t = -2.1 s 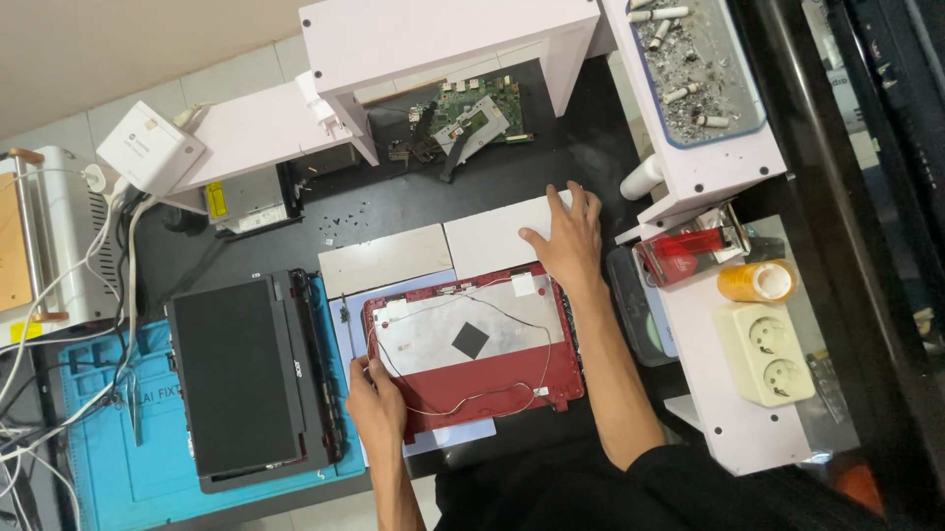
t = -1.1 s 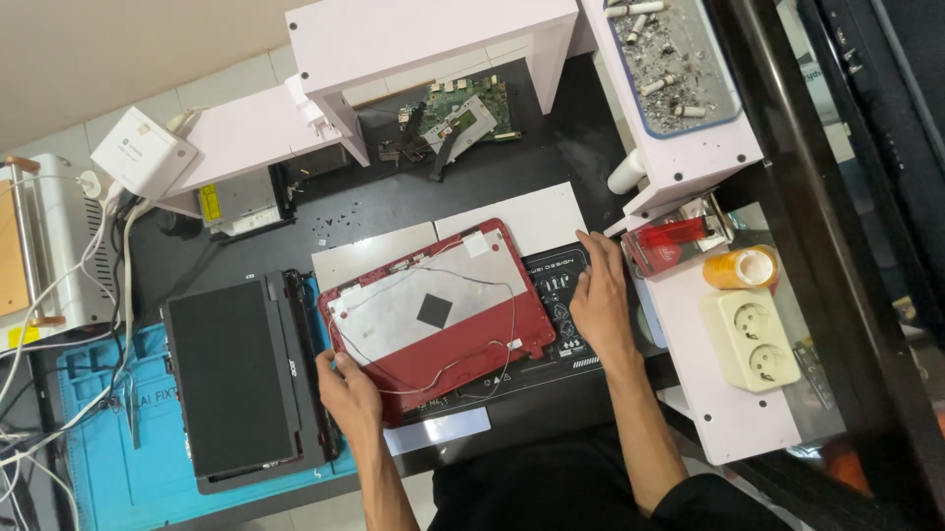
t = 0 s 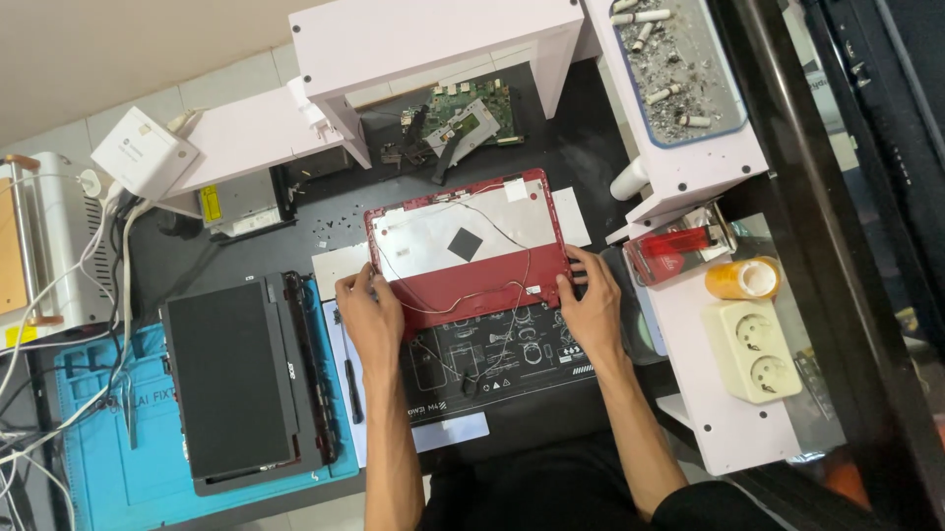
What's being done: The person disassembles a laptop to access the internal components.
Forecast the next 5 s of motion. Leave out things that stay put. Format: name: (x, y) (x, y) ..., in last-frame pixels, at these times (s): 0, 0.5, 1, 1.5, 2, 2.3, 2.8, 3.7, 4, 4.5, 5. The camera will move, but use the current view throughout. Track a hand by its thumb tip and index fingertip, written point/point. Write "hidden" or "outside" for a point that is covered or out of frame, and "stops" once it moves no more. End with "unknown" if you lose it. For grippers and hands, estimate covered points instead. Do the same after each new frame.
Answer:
left hand: (377, 278)/(368, 264) (391, 324)/(393, 313) (429, 346)/(410, 323) (437, 335)/(403, 307) (413, 363)/(411, 355) (411, 382)/(405, 375) (430, 392)/(420, 379) (444, 341)/(440, 315) (435, 337)/(434, 316) (427, 322)/(426, 311) (452, 256)/(442, 231)
right hand: (559, 277)/(568, 247) (539, 285)/(546, 262) (519, 295)/(524, 267) (508, 348)/(507, 343) (516, 304)/(526, 299) (521, 311)/(535, 314) (517, 317)/(525, 323) (504, 250)/(508, 232) (501, 228)/(504, 217) (497, 219)/(500, 213) (471, 213)/(481, 210)

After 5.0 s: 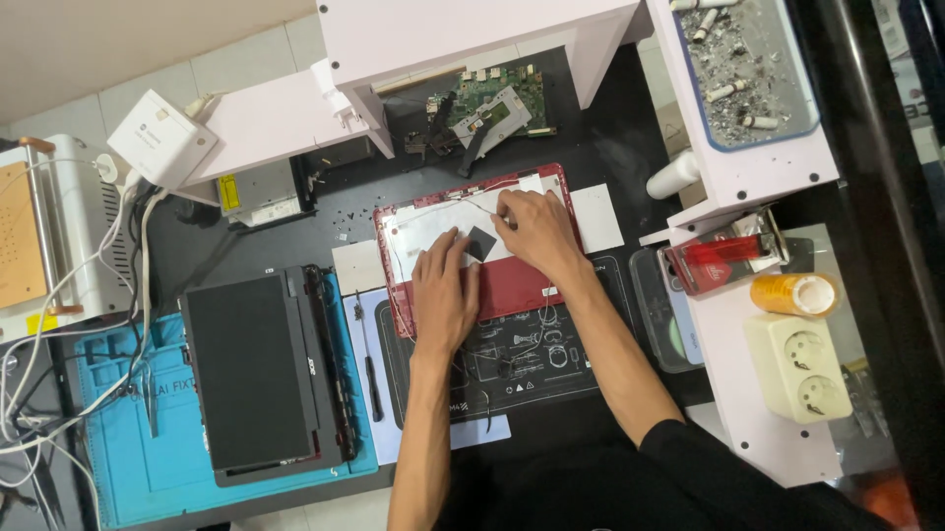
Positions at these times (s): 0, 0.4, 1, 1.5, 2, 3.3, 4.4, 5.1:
left hand: (474, 265)/(464, 238) (468, 234)/(456, 209) (466, 234)/(451, 208) (463, 236)/(447, 205) (449, 211)/(445, 195) (439, 212)/(439, 198) (430, 202)/(429, 195) (452, 206)/(461, 201)
right hand: (494, 219)/(505, 216) (486, 215)/(492, 204) (488, 214)/(495, 209) (492, 207)/(498, 202) (484, 210)/(489, 203) (491, 203)/(496, 196) stops

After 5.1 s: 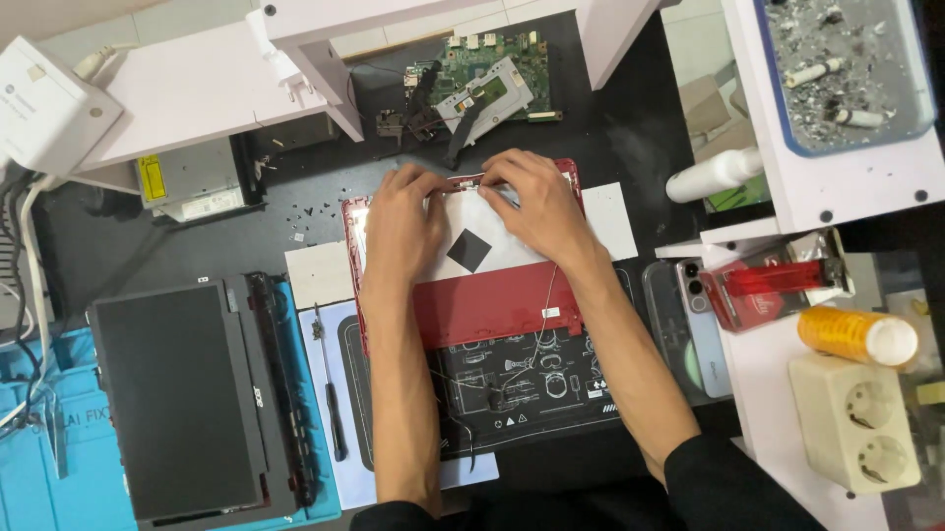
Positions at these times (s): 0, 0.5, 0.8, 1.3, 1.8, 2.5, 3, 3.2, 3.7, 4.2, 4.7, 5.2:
left hand: (438, 196)/(449, 189) (439, 198)/(442, 188) (437, 201)/(437, 191) (434, 201)/(443, 193) (433, 203)/(441, 195) (437, 209)/(457, 187) (444, 217)/(457, 185) (443, 216)/(461, 184) (445, 224)/(466, 188) (455, 226)/(471, 187) (462, 231)/(478, 188) (451, 225)/(479, 186)
right hand: (483, 193)/(491, 184) (480, 191)/(487, 184) (480, 197)/(485, 191) (479, 195)/(484, 187) (479, 193)/(483, 183) (481, 189)/(479, 184) (482, 192)/(483, 186) (489, 192)/(489, 185) (499, 186)/(498, 179) (499, 179)/(498, 172) stops

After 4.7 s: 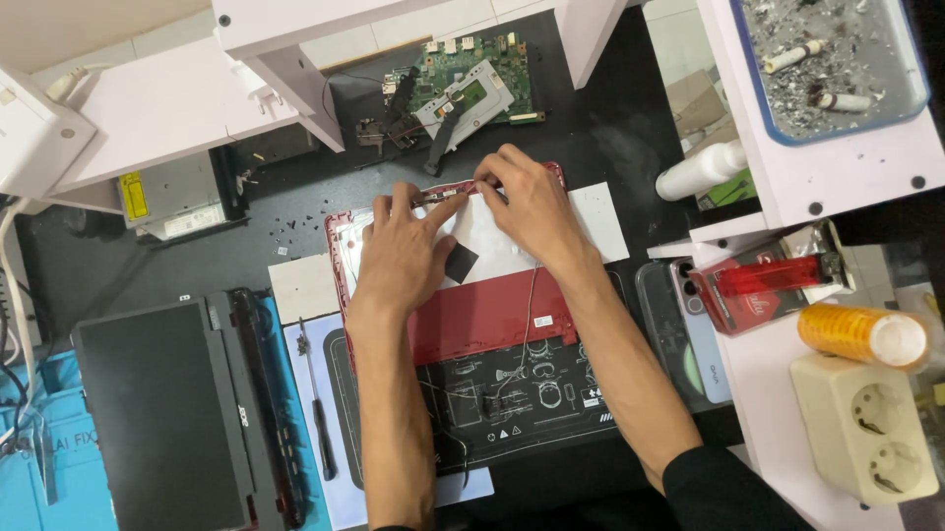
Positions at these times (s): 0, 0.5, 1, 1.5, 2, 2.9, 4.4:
left hand: (446, 242)/(461, 197) (435, 236)/(463, 195) (463, 234)/(461, 197) (468, 231)/(469, 190) (465, 230)/(479, 189) (473, 233)/(490, 182) (484, 231)/(492, 181)
right hand: (481, 185)/(482, 180) (480, 181)/(484, 174) (514, 183)/(515, 174) (515, 187)/(516, 178) (516, 185)/(516, 179) (524, 188)/(526, 181) (516, 172)/(522, 167)

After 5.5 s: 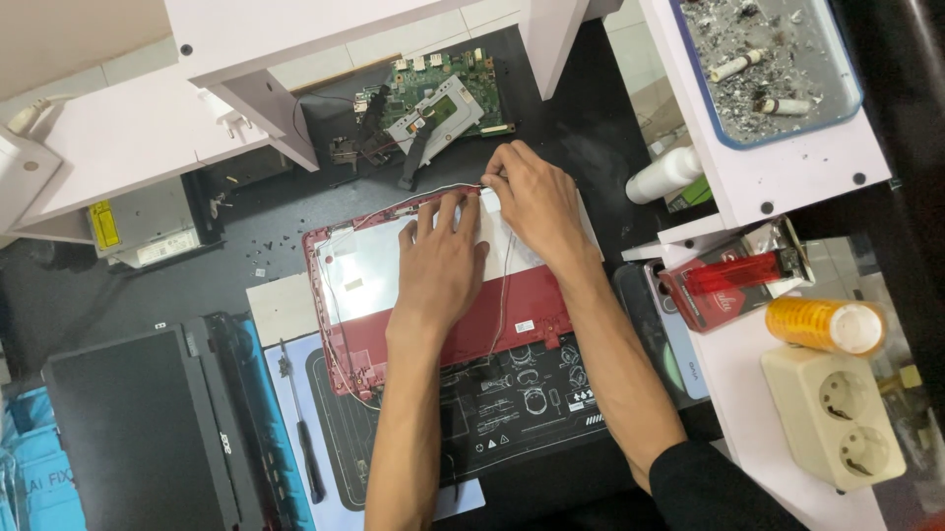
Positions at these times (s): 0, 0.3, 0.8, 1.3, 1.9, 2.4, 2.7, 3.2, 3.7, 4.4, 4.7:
red laptop screen back cover: (439, 282) (439, 282) (439, 282) (431, 284) (422, 288) stops
left hand: (483, 249)/(471, 196) (482, 249)/(474, 196) (480, 250)/(473, 196) (479, 253)/(480, 186) (464, 259)/(471, 201) (464, 259)/(470, 199) (469, 255)/(474, 196) (473, 247)/(486, 194) (474, 243)/(488, 197) (477, 255)/(476, 199) (478, 257)/(481, 203)
right hand: (487, 176)/(496, 174) (487, 180)/(496, 176) (483, 188)/(495, 182) (517, 197)/(522, 194) (508, 197)/(514, 190) (502, 191)/(509, 186) (504, 195)/(509, 189) (503, 199)/(504, 191) (505, 194)/(509, 190) (503, 189)/(508, 185) (502, 186)/(506, 182)

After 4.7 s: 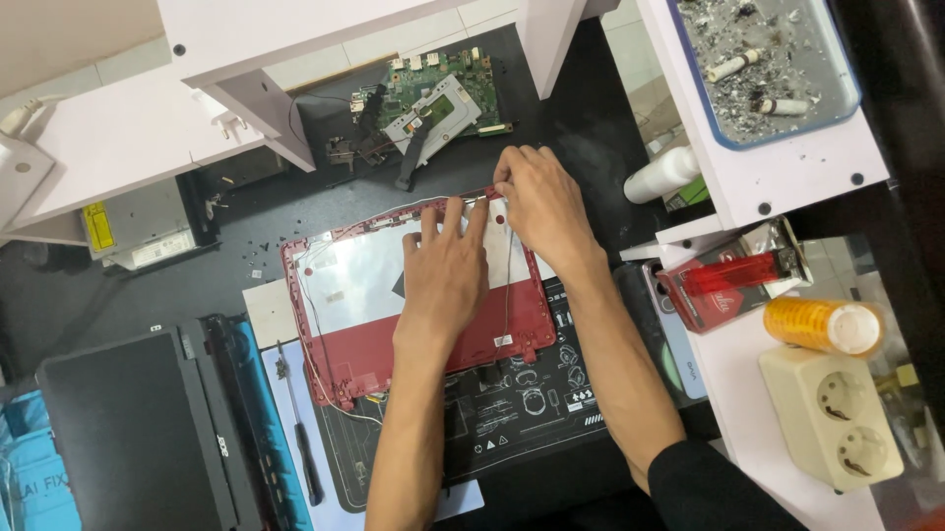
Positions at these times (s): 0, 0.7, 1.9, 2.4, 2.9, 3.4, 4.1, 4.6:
left hand: (477, 256)/(479, 202) (480, 254)/(493, 195) (479, 250)/(500, 191) (485, 240)/(497, 187) (485, 244)/(498, 189) (486, 240)/(497, 189) (485, 243)/(484, 184) (486, 241)/(498, 187)
right hand: (500, 185)/(505, 181) (524, 193)/(517, 180) (515, 184)/(513, 170) (520, 194)/(519, 182) (522, 197)/(515, 189) (523, 195)/(512, 187) (526, 200)/(508, 191) (531, 199)/(522, 189)

